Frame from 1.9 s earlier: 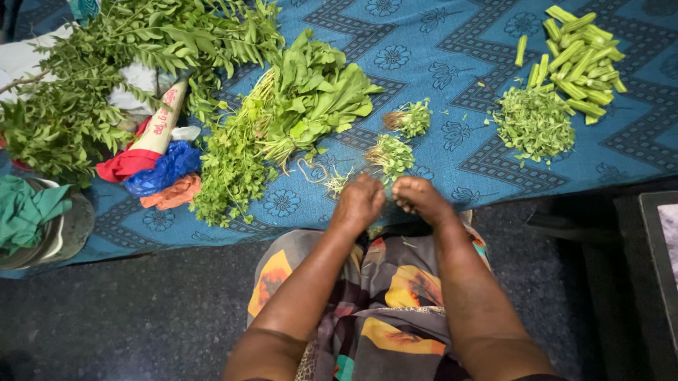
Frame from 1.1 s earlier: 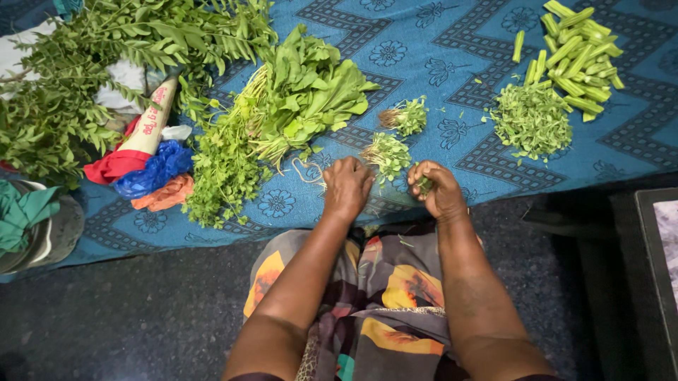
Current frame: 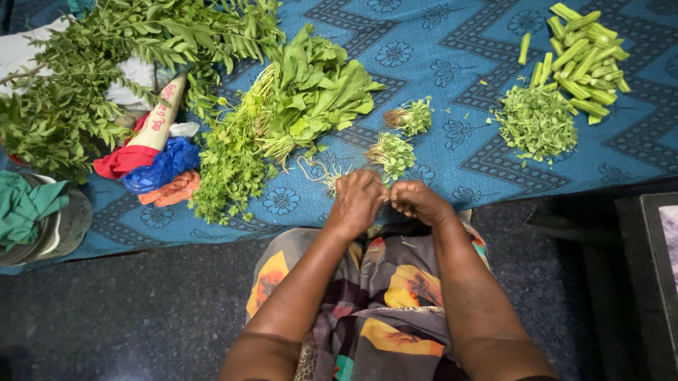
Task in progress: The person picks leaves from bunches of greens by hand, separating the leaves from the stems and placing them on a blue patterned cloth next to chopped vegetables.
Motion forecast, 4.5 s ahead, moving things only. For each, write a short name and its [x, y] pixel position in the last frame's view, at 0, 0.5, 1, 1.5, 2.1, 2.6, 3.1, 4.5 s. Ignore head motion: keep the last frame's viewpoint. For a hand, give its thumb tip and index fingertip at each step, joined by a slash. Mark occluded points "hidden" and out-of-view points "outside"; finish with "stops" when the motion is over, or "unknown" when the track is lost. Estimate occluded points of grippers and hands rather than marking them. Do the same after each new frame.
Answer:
handful of plucked fenugreek leaves: [429, 194] [443, 189] [435, 186] [432, 186] [425, 192] [409, 201] hidden [430, 187]
left hand: [383, 198]/[382, 192] [358, 196]/[372, 194] [377, 166]/[381, 160] [374, 169]/[376, 166] [378, 175]/[374, 171] [390, 198]/[390, 196] [382, 203]/[379, 204] [366, 179]/[366, 176]
right hand: [397, 195]/[395, 201] [445, 173]/[440, 185] [441, 171]/[432, 178] [436, 170]/[428, 179] [424, 175]/[416, 184] [405, 175]/[393, 199] [390, 194]/[393, 206] [428, 168]/[420, 170]

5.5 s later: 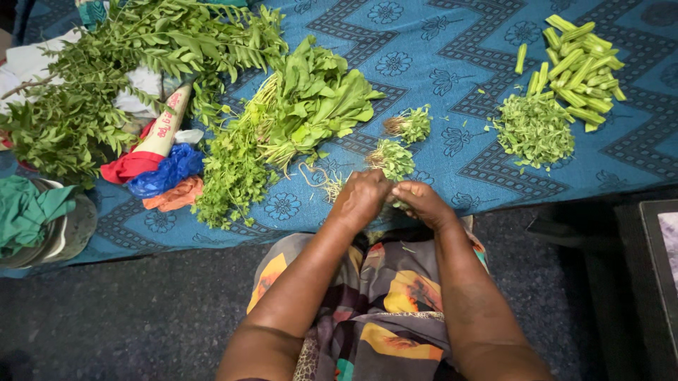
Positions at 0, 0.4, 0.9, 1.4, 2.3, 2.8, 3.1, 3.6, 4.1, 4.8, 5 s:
left hand: [388, 192]/[394, 186] [382, 202]/[384, 193] [390, 193]/[396, 201] [326, 179]/[322, 177] [374, 173]/[378, 167] [371, 178]/[371, 173] [366, 183]/[368, 176] [385, 200]/[392, 191] [366, 203]/[366, 200] [358, 175]/[367, 174] [362, 175]/[360, 170]
right hand: [396, 190]/[390, 200] [397, 188]/[397, 200] [404, 182]/[401, 192] [539, 98]/[541, 97] [435, 166]/[435, 169] [411, 172]/[412, 174] [390, 186]/[392, 185] [397, 194]/[394, 196] [398, 197]/[396, 202] [410, 184]/[405, 185] [407, 185]/[402, 186]

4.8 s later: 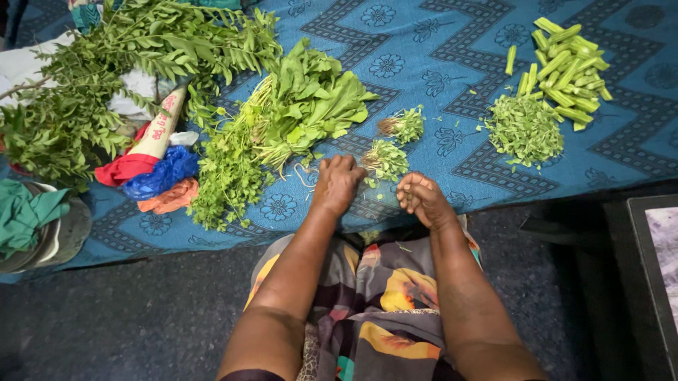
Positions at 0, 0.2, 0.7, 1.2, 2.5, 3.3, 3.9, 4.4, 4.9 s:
left hand: [356, 177]/[364, 177] [359, 177]/[357, 172] [379, 195]/[379, 189] [378, 197]/[377, 194] [372, 171]/[369, 164] [386, 190]/[385, 185] [383, 195]/[383, 191] [386, 192]/[389, 189] [344, 182]/[341, 176]
right hand: [408, 186]/[402, 187] [405, 187]/[399, 188] [388, 193]/[385, 198] [385, 196]/[384, 205] [407, 180]/[401, 179] [391, 191]/[389, 199] [390, 193]/[390, 202] [395, 190]/[396, 200] [446, 172]/[439, 169]

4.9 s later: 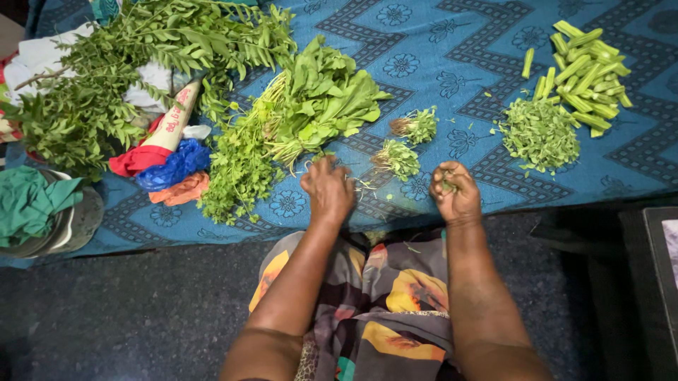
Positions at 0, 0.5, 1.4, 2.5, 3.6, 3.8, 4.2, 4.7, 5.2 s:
handful of plucked fenugreek leaves: [447, 186] [439, 186] [433, 190] hidden [434, 187] [433, 185] [423, 198] hidden hidden
left hand: [350, 181]/[348, 174] [386, 168]/[389, 162] [381, 186]/[378, 181] [400, 191]/[400, 186] [386, 176]/[389, 171] [382, 176]/[380, 173] [392, 191]/[392, 185] [396, 194]/[396, 188] [392, 196]/[392, 191]
right hand: [453, 174]/[447, 171] [445, 171]/[437, 172] [436, 171]/[428, 177] [406, 187]/[405, 194] [440, 171]/[429, 174] [437, 170]/[426, 175] [419, 177]/[409, 183] [403, 190]/[402, 198] [405, 190]/[406, 199]

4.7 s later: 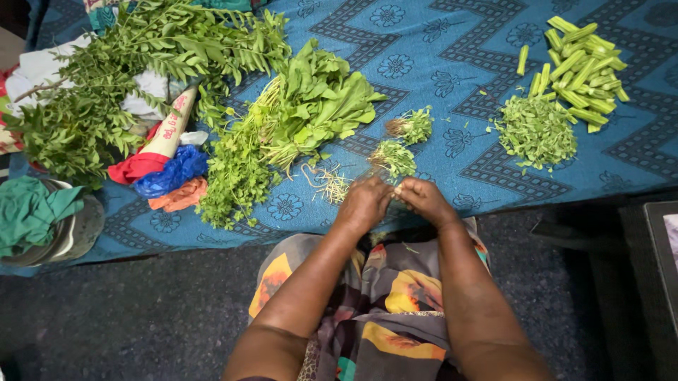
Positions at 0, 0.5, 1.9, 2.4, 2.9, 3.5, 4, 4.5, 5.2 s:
handful of plucked fenugreek leaves: hidden hidden hidden hidden [430, 188] [425, 190] [427, 191] [421, 197] [417, 196]
left hand: [391, 195]/[391, 188] [387, 196]/[387, 192] [396, 189]/[393, 185] [395, 189]/[391, 188] [358, 188]/[359, 178] [385, 167]/[386, 158] [374, 169]/[373, 162] [373, 164]/[373, 166] [397, 181]/[400, 175]
right hand: [399, 191]/[398, 198] [401, 190]/[402, 199] [405, 184]/[397, 191] [400, 184]/[401, 196] [426, 172]/[421, 178] [423, 173]/[415, 173] [425, 173]/[417, 174] [411, 180]/[405, 177] [406, 180]/[408, 180]

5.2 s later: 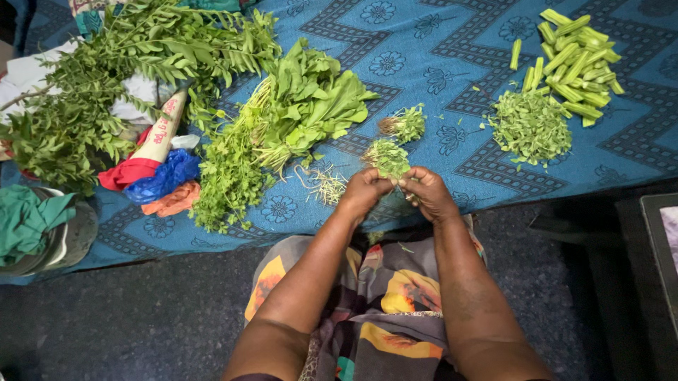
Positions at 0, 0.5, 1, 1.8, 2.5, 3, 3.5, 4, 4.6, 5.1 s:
handful of plucked fenugreek leaves: [413, 197] [410, 198] hidden hidden hidden [528, 111] hidden hidden hidden hidden
left hand: [393, 183]/[396, 176] [392, 183]/[394, 180] [397, 191]/[397, 188] [393, 191]/[392, 184] [385, 187]/[386, 194] [331, 170]/[325, 158] [381, 181]/[372, 169] [375, 179]/[370, 174] [394, 189]/[395, 181] [390, 190]/[385, 192]
right hand: [402, 180]/[404, 181] [401, 184]/[400, 181] [395, 190]/[390, 176] [399, 177]/[396, 189] [396, 177]/[391, 188] [517, 110]/[529, 109] [440, 165]/[433, 164] [434, 165]/[427, 166] [425, 169]/[398, 168] [387, 181]/[400, 187]

